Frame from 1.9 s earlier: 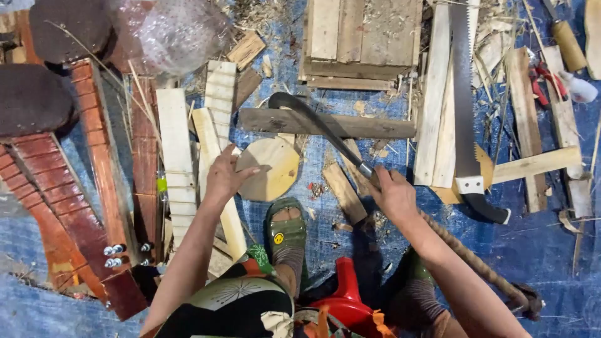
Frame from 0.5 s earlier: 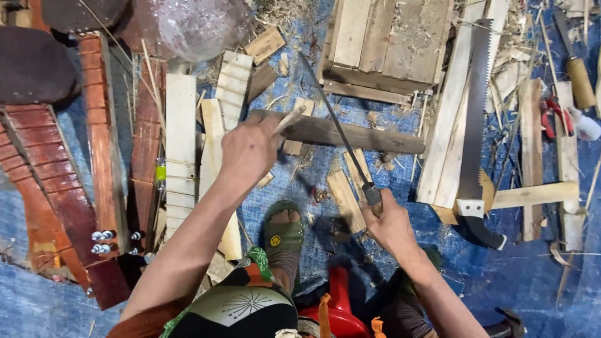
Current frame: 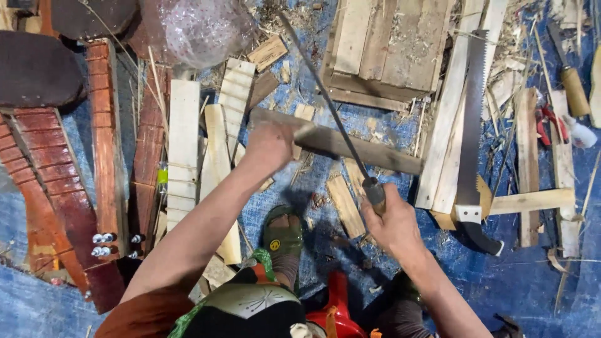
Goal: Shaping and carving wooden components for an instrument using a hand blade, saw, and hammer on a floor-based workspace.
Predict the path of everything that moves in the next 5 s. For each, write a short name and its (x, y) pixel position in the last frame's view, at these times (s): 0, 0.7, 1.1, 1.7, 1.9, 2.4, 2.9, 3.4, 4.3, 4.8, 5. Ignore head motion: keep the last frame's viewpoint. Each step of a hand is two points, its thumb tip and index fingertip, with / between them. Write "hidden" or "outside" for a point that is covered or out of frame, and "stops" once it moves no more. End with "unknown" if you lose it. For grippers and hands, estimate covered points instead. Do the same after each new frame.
pale rounded wooden disc: (300, 132) (304, 129) (303, 123) (305, 125) (304, 124) (306, 127) (279, 148) (265, 156) (293, 109) stops
long-handled hooked machete: (351, 148) (354, 147) (343, 154) (341, 153) (341, 154) (351, 167) (355, 172) (432, 253) stops
black-handled pruning saw: (471, 143) (471, 143) (471, 143) (471, 143) (471, 143) (471, 143) (471, 143) (458, 138) (383, 172) (342, 177) (338, 178)
left hand: (288, 134)/(286, 140) (292, 138)/(292, 145) (297, 137)/(292, 140) (292, 135)/(291, 149) (293, 132)/(290, 140) (291, 141)/(290, 146) (275, 153)/(269, 140) (263, 145)/(248, 132) (287, 115)/(277, 101) (284, 109)/(277, 99) (283, 110)/(276, 101)
right hand: (365, 205)/(375, 200) (366, 201)/(379, 200) (360, 202)/(360, 194) (359, 199)/(366, 194) (355, 205)/(360, 205) (360, 205)/(370, 193) (370, 214)/(381, 215) (478, 238)/(486, 227) (380, 257)/(393, 228) (361, 281)/(376, 246) (361, 286)/(373, 252)

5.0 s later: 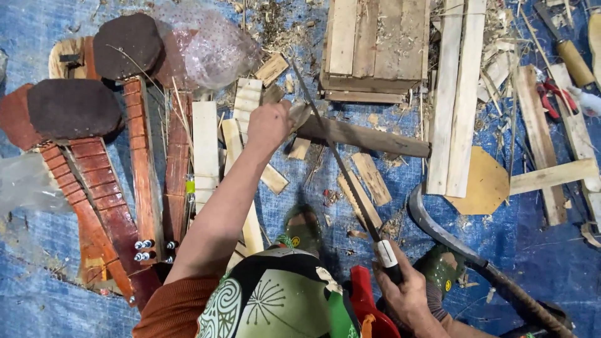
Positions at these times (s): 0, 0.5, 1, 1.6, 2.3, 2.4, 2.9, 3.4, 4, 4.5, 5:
pale rounded wooden disc: (297, 116) (296, 123) (296, 121) (296, 121) (287, 124) (281, 120) (291, 117) (295, 120) (298, 130) (305, 126) (307, 131)
long-handled hooked machete: (454, 246) (454, 246) (454, 246) (454, 246) (454, 246) (454, 246) (454, 246) (453, 236) (385, 154) (358, 137) (347, 152)
black-handled pruning saw: (346, 174) (348, 176) (349, 172) (352, 170) (333, 157) (334, 142) (573, 149) (528, 157) stops
left hand: (290, 121)/(283, 115) (291, 121)/(290, 94) (290, 121)/(286, 95) (290, 123)/(282, 115) (285, 125)/(273, 117) (281, 122)/(267, 115) (286, 116)/(273, 107) (287, 123)/(286, 93) (297, 133)/(281, 132) (304, 133)/(288, 136) (302, 138)/(292, 135)
right hand: (380, 276)/(389, 242) (374, 268)/(386, 231) (382, 274)/(389, 235) (388, 274)/(397, 237) (349, 233)/(359, 206) (371, 242)/(379, 214) (522, 226)/(560, 214) (481, 268)/(484, 251) (403, 197)/(404, 168) (385, 175)/(380, 148) (374, 176)/(369, 165)

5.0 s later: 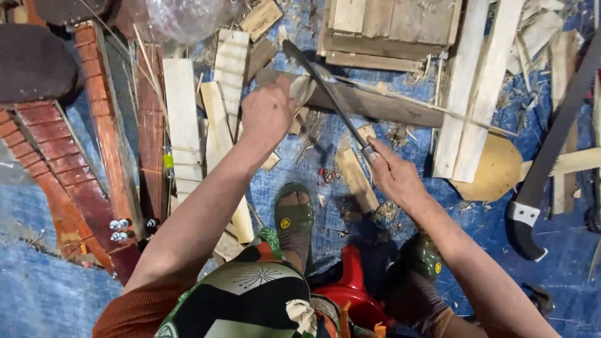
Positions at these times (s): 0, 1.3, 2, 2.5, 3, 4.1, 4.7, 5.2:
pale rounded wooden disc: (300, 93) (300, 163) (300, 155) (304, 142) (298, 93) (304, 96) (297, 109) (309, 126)
long-handled hooked machete: (347, 123) (370, 128) (365, 131) (364, 137) (357, 134) (372, 120) (349, 135) (347, 141)
dark weathered wooden plank: (351, 100) (348, 90) (336, 104) stops
left hand: (294, 102)/(281, 97) (290, 82)/(300, 66) (313, 197)/(315, 159) (298, 158)/(307, 138) (287, 106)/(290, 95) (295, 109)/(296, 102) (289, 123)/(288, 112) (302, 137)/(299, 123)
right hand: (376, 153)/(371, 138) (390, 170)/(389, 149) (388, 171)/(386, 152) (386, 178)/(384, 157) (383, 178)/(379, 154) (407, 180)/(404, 144) (371, 174)/(369, 152) (368, 178)/(368, 158)

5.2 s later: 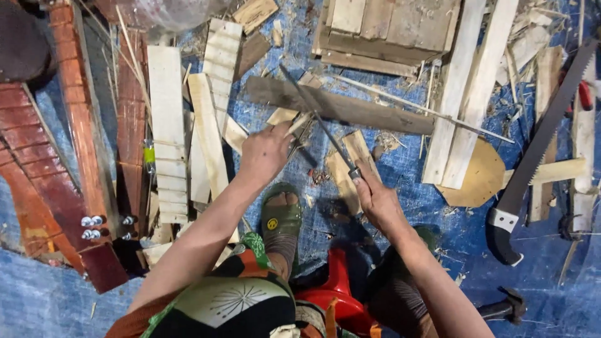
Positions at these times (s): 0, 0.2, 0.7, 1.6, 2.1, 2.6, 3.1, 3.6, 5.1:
pale rounded wooden disc: (298, 127) (299, 123) (301, 126) (324, 156) (292, 78) (297, 113) (307, 105) (314, 109) (314, 113)
long-handled hooked machete: (335, 145) (337, 138) (339, 143) (364, 146) (373, 131) (350, 134) (345, 139) (354, 136) (358, 145)
left hand: (291, 137)/(288, 123) (291, 134)/(289, 120) (296, 135)/(296, 118) (317, 156)/(304, 132) (283, 88)/(271, 75) (286, 128)/(281, 113) (308, 116)/(302, 106) (315, 117)/(310, 112) (310, 122)/(309, 112)
right hand: (355, 181)/(354, 162) (357, 178)/(356, 157) (354, 179)/(354, 159) (378, 183)/(379, 164) (391, 181)/(389, 157) (369, 175)/(369, 153) (368, 181)/(368, 161) (374, 179)/(377, 160) (400, 200)/(395, 165)

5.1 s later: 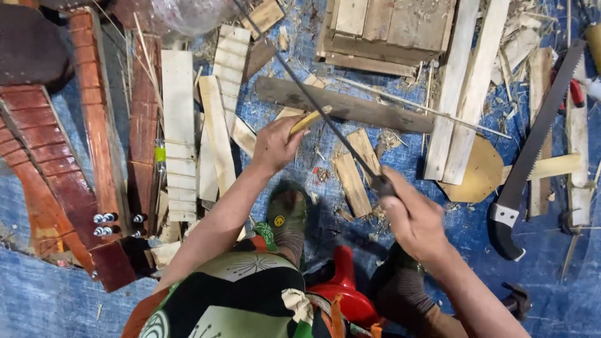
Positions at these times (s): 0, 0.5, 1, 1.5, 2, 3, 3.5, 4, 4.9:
pale rounded wooden disc: (308, 121) (310, 119) (310, 120) (313, 120) (315, 119) (287, 88) (295, 87) (279, 84) (281, 84)
long-handled hooked machete: (348, 146) (357, 142) (345, 154) (364, 151) (361, 152) (333, 128) (333, 128) (323, 127) (365, 107)
left hand: (304, 130)/(304, 120) (303, 131)/(302, 126) (307, 131)/(301, 128) (309, 132)/(306, 124) (311, 130)/(312, 120) (282, 100)/(284, 85) (291, 100)/(292, 88) (277, 93)/(279, 81) (269, 93)/(272, 78)
right hand: (389, 196)/(383, 164) (379, 181)/(381, 165) (365, 195)/(375, 183) (372, 204)/(389, 201) (373, 198)/(384, 194) (347, 169)/(357, 165) (342, 170)/(354, 169) (335, 167)/(346, 164) (389, 152)/(390, 127)

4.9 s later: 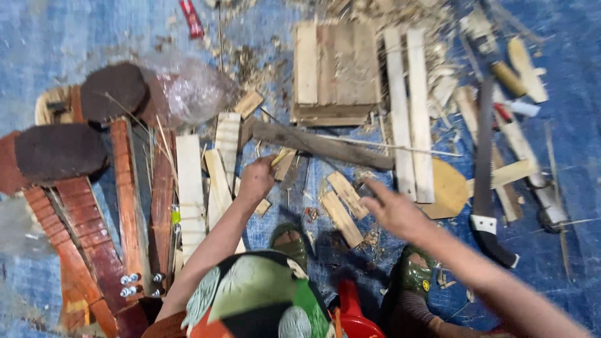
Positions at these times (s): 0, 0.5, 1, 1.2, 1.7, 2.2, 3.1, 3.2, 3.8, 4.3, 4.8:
pale rounded wooden disc: (282, 161) (267, 133) (307, 127) (295, 127) (283, 159) (281, 176) (273, 189) (273, 193) (287, 170) (299, 201) (285, 169)
long-handled hooked machete: (336, 169) (370, 47) (355, 140) (360, 136) (328, 171) (323, 183) (343, 170) (345, 171) (338, 174) (336, 189) (334, 177)
dark weathered wooden plank: (323, 146) (323, 146) (323, 146) (323, 146) (323, 146) (323, 146) (341, 169) (343, 172) (344, 162) stops
left hand: (274, 169)/(275, 158) (257, 138)/(261, 127) (303, 138)/(300, 123) (297, 140)/(291, 127) (290, 164)/(284, 157) (283, 181)/(278, 173) (291, 183)/(287, 169) (283, 191)/(283, 177) (283, 173)/(281, 163) (299, 195)/(288, 190) (288, 173)/(281, 169)
right hand: (360, 199)/(361, 180) (417, 100)/(394, 62) (386, 183)/(370, 156) (400, 184)/(388, 159) (361, 198)/(347, 180) (350, 208)/(339, 191) (370, 196)/(362, 183) (371, 198)/(364, 183) (367, 202)/(358, 183) (366, 212)/(354, 196) (367, 205)/(357, 187)

